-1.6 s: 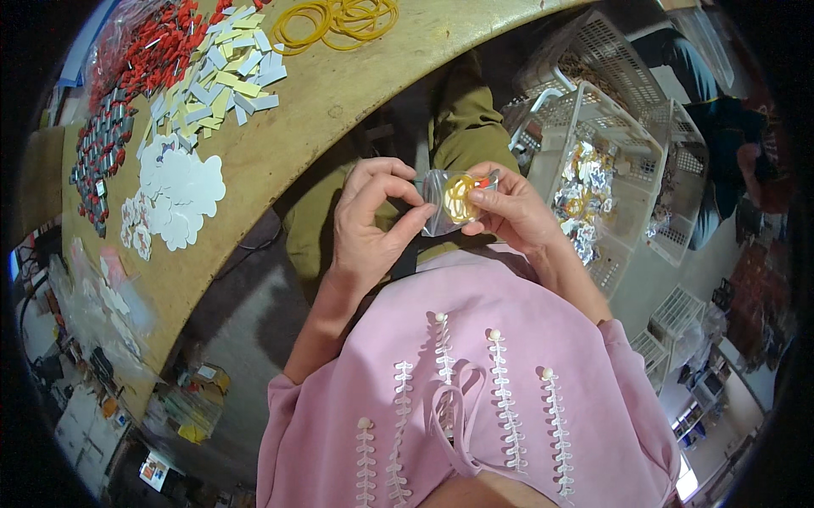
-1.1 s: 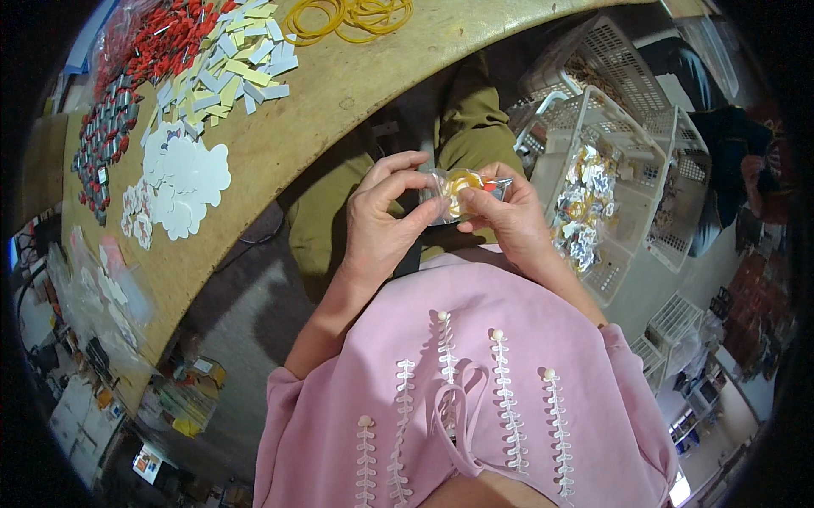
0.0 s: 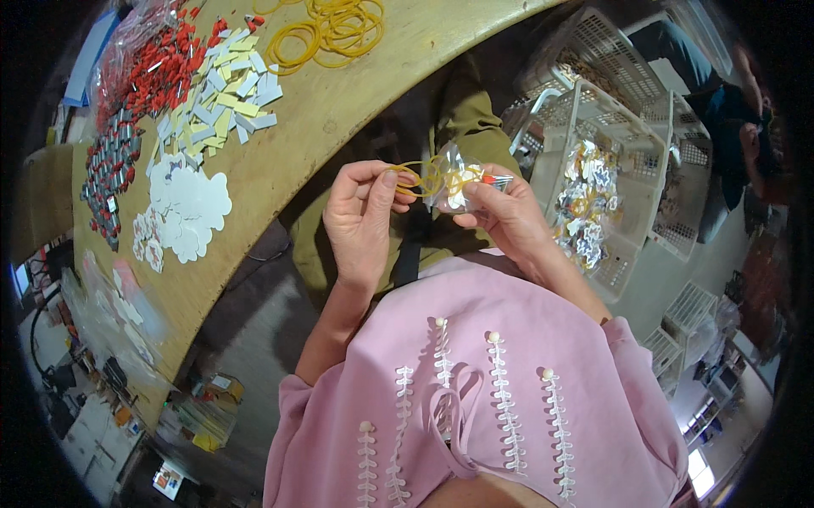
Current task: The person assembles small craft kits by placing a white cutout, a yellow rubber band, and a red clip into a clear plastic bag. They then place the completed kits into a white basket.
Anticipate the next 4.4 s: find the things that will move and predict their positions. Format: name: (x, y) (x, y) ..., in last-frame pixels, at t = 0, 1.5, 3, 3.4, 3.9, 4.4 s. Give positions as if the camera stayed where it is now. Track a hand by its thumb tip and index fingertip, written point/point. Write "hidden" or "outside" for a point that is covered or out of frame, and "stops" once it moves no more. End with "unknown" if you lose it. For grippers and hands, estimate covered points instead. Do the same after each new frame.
clear zip bag of craft parts: (460, 182) (471, 149) (453, 160) (453, 161) (459, 174) (466, 205)
left hand: (388, 174)/(389, 168) (448, 151)/(442, 128) (410, 135)/(426, 139) (412, 139)/(427, 144) (424, 145)/(438, 152) (446, 194)/(448, 192)
right hand: (470, 183)/(462, 174) (510, 150)/(477, 134) (490, 183)/(473, 189) (493, 183)/(479, 192) (493, 197)/(469, 187) (501, 182)/(494, 173)

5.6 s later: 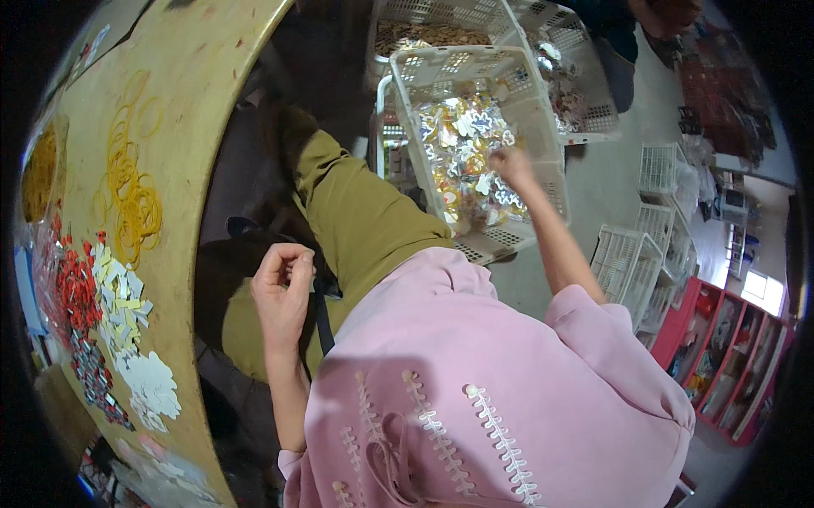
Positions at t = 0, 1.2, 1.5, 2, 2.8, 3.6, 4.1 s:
clear zip bag of craft parts: hidden (299, 210) (329, 272) (311, 249) (286, 252) (306, 269) (298, 285)
small bunch of yellow rubber bands: hidden (305, 205) hidden hidden hidden (310, 268) (303, 284)
left hand: (308, 253)/(308, 257) (320, 248)/(311, 237) (333, 271)/(318, 266) (309, 263)/(310, 262) (285, 273)/(287, 261) (291, 299)/(289, 288) (279, 313)/(277, 299)
right hand: (491, 159)/(493, 157) (350, 201)/(348, 210) (320, 253)/(331, 258) (323, 256)/(336, 261) (318, 215)/(314, 201) (320, 241)/(292, 240) (320, 253)/(306, 252)

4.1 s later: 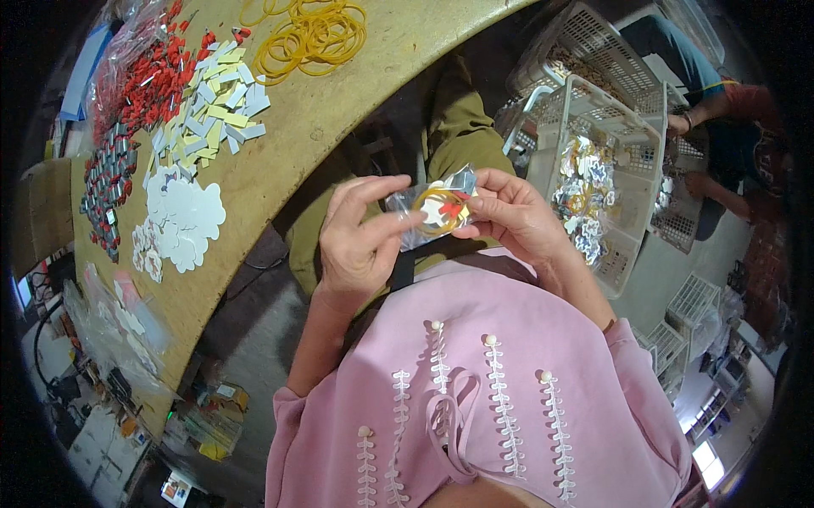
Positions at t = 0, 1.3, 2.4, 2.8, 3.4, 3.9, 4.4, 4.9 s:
clear zip bag of craft parts: (434, 208) (444, 205) (429, 199) (420, 190) (422, 175) stops
small bunch of yellow rubber bands: (440, 210) (434, 209) (409, 192) (392, 180) (372, 158) (355, 153) stops
left hand: (396, 222)/(413, 208) (417, 215)/(413, 190) (406, 202)/(398, 191) (396, 180)/(394, 166) (407, 175)/(391, 140) (386, 164)/(365, 137) (373, 156)/(359, 139) (378, 159)/(365, 144)
right hand: (472, 192)/(452, 184) (459, 201)/(449, 196) (455, 189)/(443, 183) (444, 174)/(425, 168) (447, 171)/(424, 162) (433, 186)/(418, 166) (432, 187)/(421, 168) (438, 179)/(423, 168)

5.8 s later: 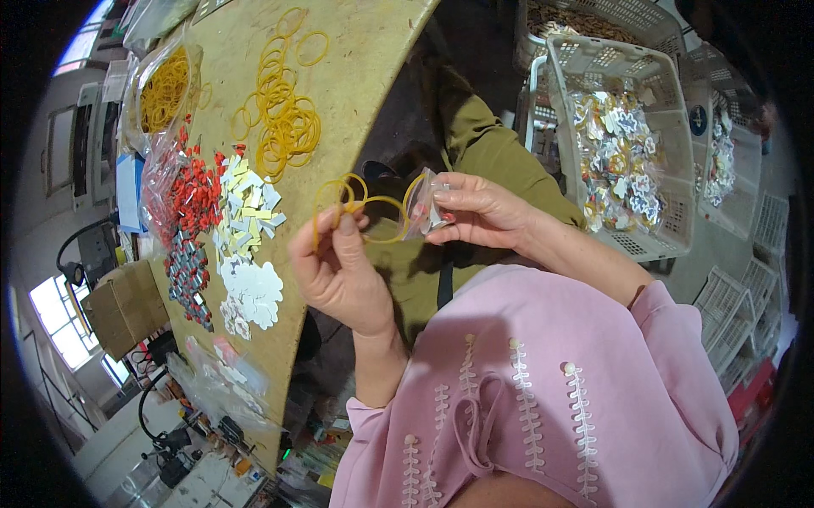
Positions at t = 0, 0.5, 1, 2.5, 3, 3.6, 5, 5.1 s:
clear zip bag of craft parts: (426, 204) (425, 196) (419, 210) (432, 222) (434, 220) (429, 212) (466, 167) (462, 170)
small bunch of yellow rubber bands: (352, 210) (238, 128) stops
left hand: (339, 217)/(325, 210) (366, 208)/(359, 184) (417, 234)/(425, 212) (429, 231)/(418, 232) (437, 240)/(427, 247) (434, 215)/(416, 209) (458, 208)/(469, 181) (467, 209)/(472, 191)
right hand: (439, 193)/(423, 191) (442, 183)/(424, 181) (440, 197)/(422, 197) (449, 204)/(426, 191) (446, 200)/(438, 202) (452, 186)/(443, 187) (487, 110)/(472, 116) (483, 118)/(469, 124)

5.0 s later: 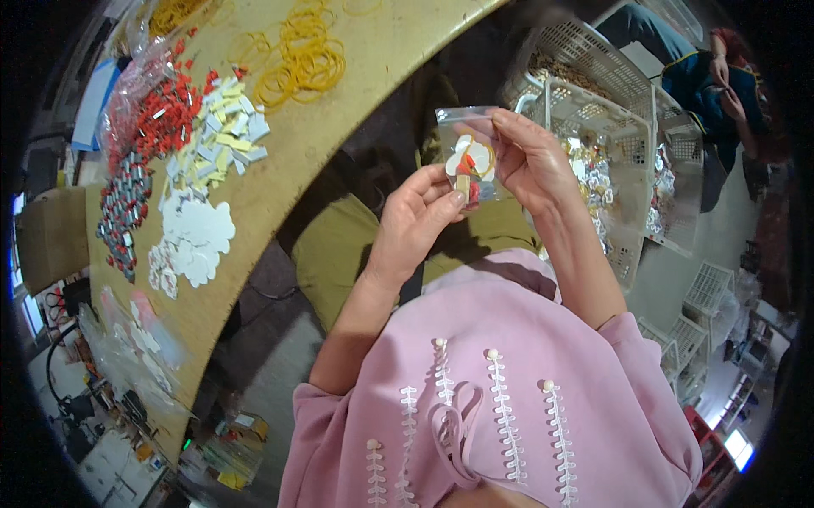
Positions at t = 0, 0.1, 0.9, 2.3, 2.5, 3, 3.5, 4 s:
clear zip bag of craft parts: (468, 155) (461, 157) (474, 174) hidden hidden hidden hidden hidden
clear zip bag of craft parts: hidden hidden hidden (570, 195) (542, 199) (414, 220) (407, 213) (430, 230)
left hand: (453, 188)/(464, 170) (457, 194)/(463, 180) (437, 196)/(436, 192) (447, 210)/(453, 208) (471, 190)/(482, 190) (406, 204)/(406, 189) (399, 195)/(400, 185) (434, 225)/(431, 213)
right hand: (503, 110)/(486, 112) (497, 116)/(481, 118) (477, 179)/(464, 174) (567, 190)/(570, 183) (512, 193)/(514, 166) (450, 197)/(455, 182) (433, 222)/(432, 230) (436, 214)/(442, 226)

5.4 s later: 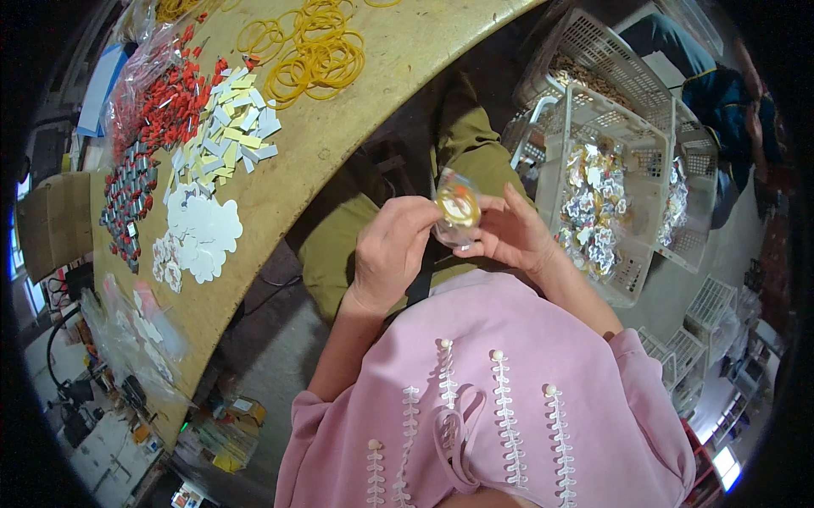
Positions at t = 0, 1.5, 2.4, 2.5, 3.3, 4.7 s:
clear zip bag of craft parts: (457, 208) (442, 213) (429, 150) (431, 147) (397, 116) (365, 88)
small bunch of yellow rubber bands: (458, 206) (435, 218) (404, 139) (404, 136) (358, 97) (310, 35)
left hand: (425, 220)/(432, 210) (413, 208)/(412, 206) (394, 140)/(385, 132) (395, 137)/(385, 129) (337, 59)/(345, 69) outside/(292, 14)
right hand: (501, 181)/(446, 200) (458, 205)/(449, 197) (463, 143)/(445, 138) (463, 139)/(444, 133) (411, 118)/(397, 96) (395, 87)/(377, 68)

